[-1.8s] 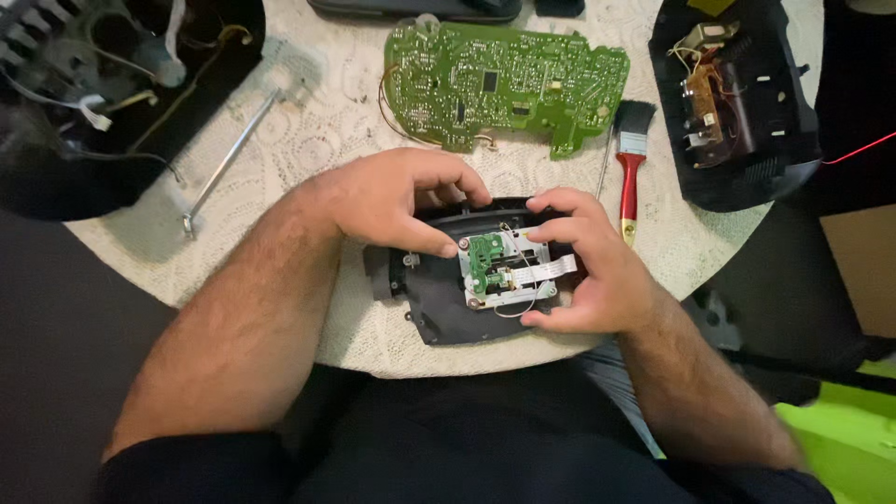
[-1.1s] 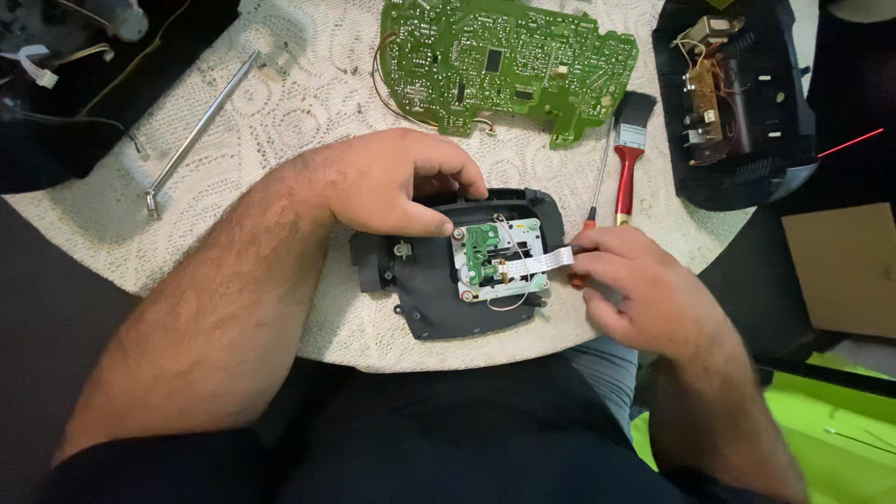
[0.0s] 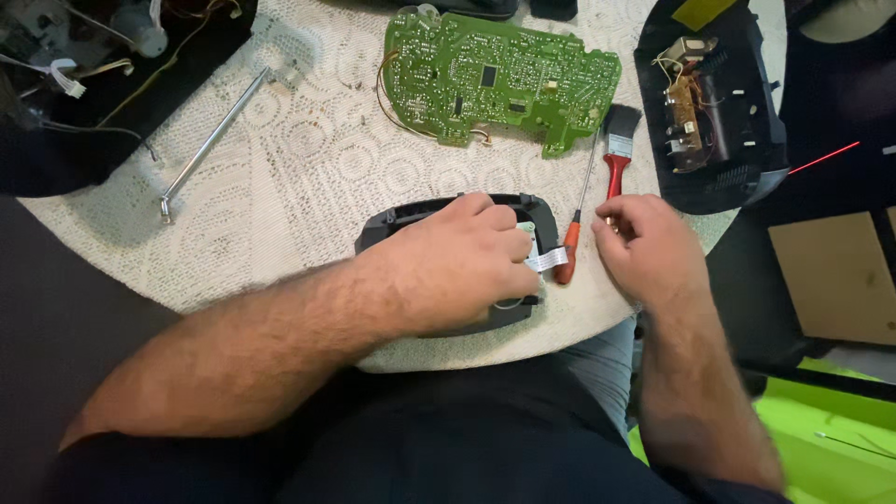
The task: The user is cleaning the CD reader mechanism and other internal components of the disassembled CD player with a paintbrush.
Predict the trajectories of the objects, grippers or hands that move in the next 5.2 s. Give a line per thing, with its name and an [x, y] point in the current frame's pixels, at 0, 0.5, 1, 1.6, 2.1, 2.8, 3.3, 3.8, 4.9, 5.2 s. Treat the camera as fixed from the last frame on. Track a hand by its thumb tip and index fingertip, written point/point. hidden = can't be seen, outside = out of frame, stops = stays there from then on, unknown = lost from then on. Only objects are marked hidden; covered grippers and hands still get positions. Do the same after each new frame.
red-handled paintbrush: [616, 162] [615, 164] [710, 179] [614, 234] [595, 299] [556, 282] [562, 266] [524, 273] [603, 270] [626, 262]
left hand: [485, 294]/[518, 295] [507, 212]/[488, 212] [466, 191]/[467, 190] [468, 208]/[469, 197] [471, 210]/[466, 199] [471, 218]/[471, 194] [471, 218]/[472, 195] [473, 221]/[471, 198] [472, 218]/[463, 206] [472, 218]/[462, 204]
right hand: [600, 224]/[598, 215] [609, 216]/[608, 196] [667, 268]/[704, 228] [604, 240]/[625, 214] [590, 319]/[589, 296] [537, 298]/[552, 278] [545, 281]/[560, 272] [488, 275]/[515, 277] [592, 258]/[596, 268] [622, 253]/[620, 253]

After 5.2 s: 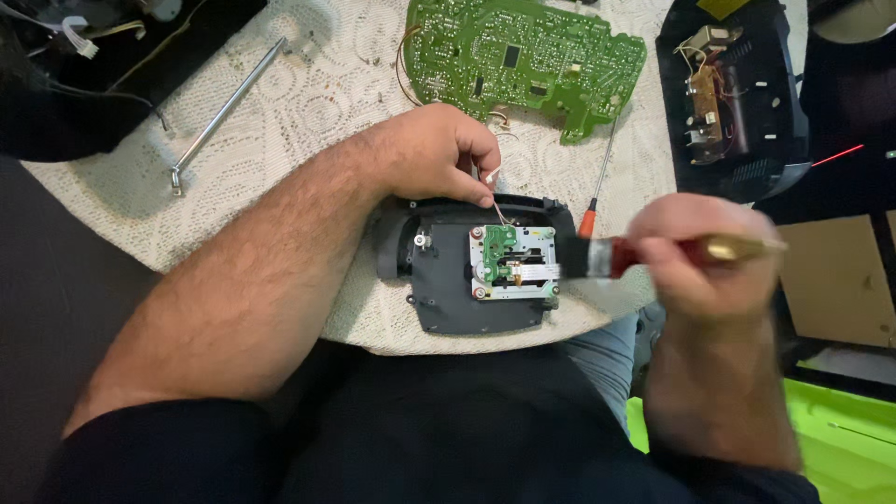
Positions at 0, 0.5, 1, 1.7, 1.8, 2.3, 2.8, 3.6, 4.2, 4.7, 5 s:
red-handled paintbrush: [647, 253] [657, 294] [640, 283] [600, 278] [621, 264] [651, 250] [628, 283] [665, 189] [644, 162] stops
orange-handled screwdriver: [592, 204] [592, 204] [592, 204] [592, 204] [592, 204] [592, 204] [592, 204] [592, 204] [599, 199] [698, 154] [686, 134]
left hand: [490, 205]/[481, 190] [490, 206]/[483, 190] [488, 208]/[482, 188] [477, 195]/[481, 181] [471, 188]/[471, 181] [473, 190]/[473, 183] [475, 189]/[480, 177] [477, 206]/[482, 189] [472, 181]/[482, 175] [457, 204]/[447, 181] [451, 232]/[455, 218]
right hand: [647, 244]/[644, 243] [649, 308]/[660, 287] [617, 292]/[633, 299] [562, 287]/[559, 269] [581, 272]/[576, 252] [590, 250]/[594, 240] [579, 291]/[576, 272] [659, 199]/[666, 183] [593, 247]/[569, 238] [697, 189]/[724, 173] [715, 200]/[722, 160]

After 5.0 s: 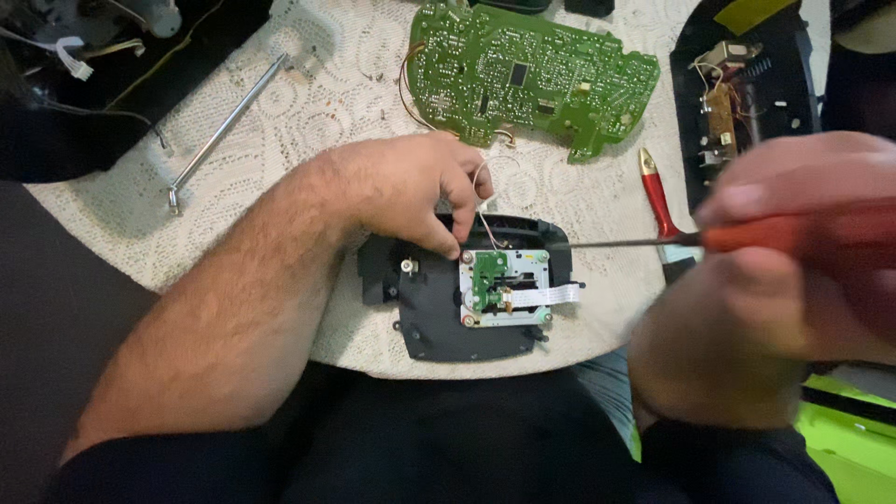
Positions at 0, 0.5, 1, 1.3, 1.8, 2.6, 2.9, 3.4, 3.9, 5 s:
orange-handled screwdriver: [700, 239] [706, 122] [679, 154] [649, 155] [576, 178] [516, 207] [422, 221] [422, 226] [420, 225] [535, 205]
left hand: [451, 257]/[456, 242] [459, 254]/[473, 241] [473, 238]/[504, 220] [474, 242]/[515, 217] [452, 255]/[464, 255] [453, 266]/[457, 255] stops
right hand: [730, 246]/[737, 201] [781, 181]/[778, 165] [747, 186]/[702, 182] [692, 195]/[673, 202] [626, 253]/[604, 210] [658, 202]/[590, 215] [622, 160]/[604, 184] [621, 139]/[583, 184] [652, 143]/[608, 198] [724, 225]/[645, 174]

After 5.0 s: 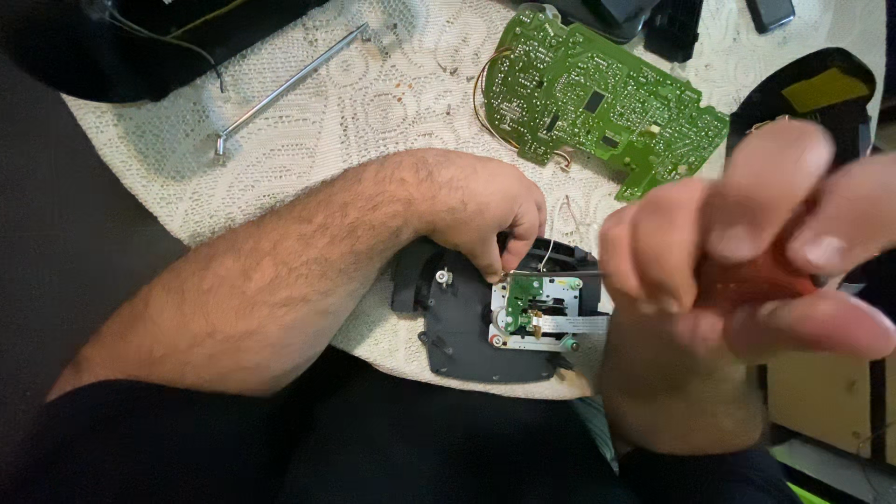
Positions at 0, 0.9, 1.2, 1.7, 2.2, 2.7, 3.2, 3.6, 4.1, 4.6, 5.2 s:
orange-handled screwdriver: [707, 280] hidden hidden hidden hidden hidden hidden hidden hidden [790, 288] [789, 310]
black housing with CD reader mechanism: [494, 308] [421, 323] [435, 317] [448, 311] [470, 316] [497, 325] [502, 326] [464, 317] [509, 331] [519, 316] [521, 319]
left hand: [490, 281]/[497, 269] [452, 241]/[447, 244] [456, 229]/[462, 225] [481, 217]/[474, 204] [493, 252]/[495, 234] [514, 285]/[528, 264] [513, 280]/[511, 267] [487, 248]/[495, 245] [535, 291]/[539, 272] [516, 282]/[524, 274] [519, 285]/[515, 264]
right hand: [891, 343]/[796, 265] [714, 324]/[713, 287] [675, 334]/[727, 272] [802, 370]/[802, 313] [770, 357]/[817, 312] [785, 346]/[828, 300] [835, 327]/[827, 309] [834, 355]/[815, 325] [838, 341]/[810, 290] [864, 268]/[832, 246] [791, 350]/[827, 298]

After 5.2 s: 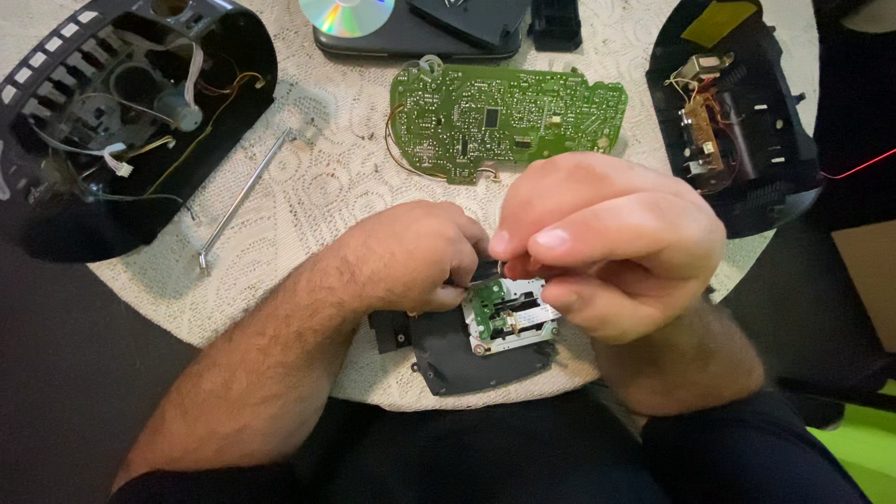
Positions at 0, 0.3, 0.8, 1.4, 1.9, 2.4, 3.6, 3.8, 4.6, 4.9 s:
orange-handled screwdriver: [521, 266] [520, 267] [517, 262] [608, 218] [641, 180] [642, 155] [633, 159] [632, 160] [632, 164] [632, 168]
black housing with CD reader mechanism: [472, 326] [472, 327] [474, 325] [479, 306] stops
left hand: [459, 297]/[454, 279] [458, 301]/[455, 281] [463, 294]/[457, 280] [467, 284]/[478, 266] [468, 287]/[473, 269] [473, 281]/[474, 264] [469, 280]/[463, 277] [470, 274]/[478, 274] [471, 277]/[464, 273] [471, 279]/[480, 275]
right hand: [543, 296]/[535, 249] [551, 290]/[550, 255] [566, 261]/[552, 239] [751, 183]/[752, 152] [772, 106]/[746, 82] [750, 71]/[743, 53] [714, 79]/[713, 69] [721, 86]/[722, 69] [726, 98]/[725, 81] [732, 98]/[729, 87]

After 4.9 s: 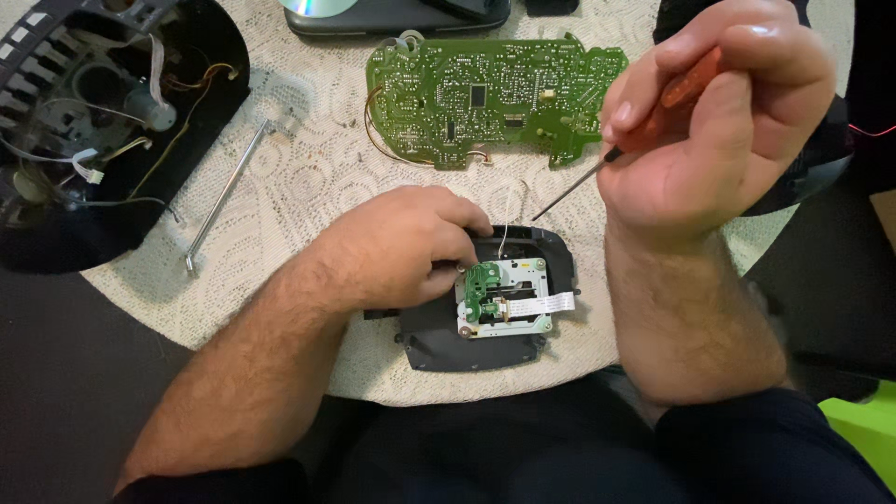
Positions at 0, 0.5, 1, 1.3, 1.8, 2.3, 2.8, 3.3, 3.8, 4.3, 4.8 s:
orange-handled screwdriver: [615, 153] [614, 152] [624, 178] [615, 180] [609, 222] [611, 239] [581, 236] [545, 247] [535, 254] [552, 247] [553, 249]
left hand: [458, 272]/[469, 268] [451, 273]/[442, 266] [451, 267]/[459, 267] [460, 275]/[455, 268] [451, 276]/[454, 263] [447, 275]/[465, 262] [443, 260]/[470, 231] [436, 268]/[471, 249] [435, 271]/[472, 247] [436, 271]/[472, 250] [433, 273]/[476, 244]
right hand: [729, 64]/[724, 51] [718, 65]/[723, 47] [774, 124]/[760, 75] [757, 130]/[712, 87] [765, 173]/[737, 163] [755, 214]/[723, 212] [764, 170]/[707, 173] [714, 184]/[693, 198] [723, 163]/[674, 200] [749, 140]/[679, 183] [758, 169]/[694, 195]

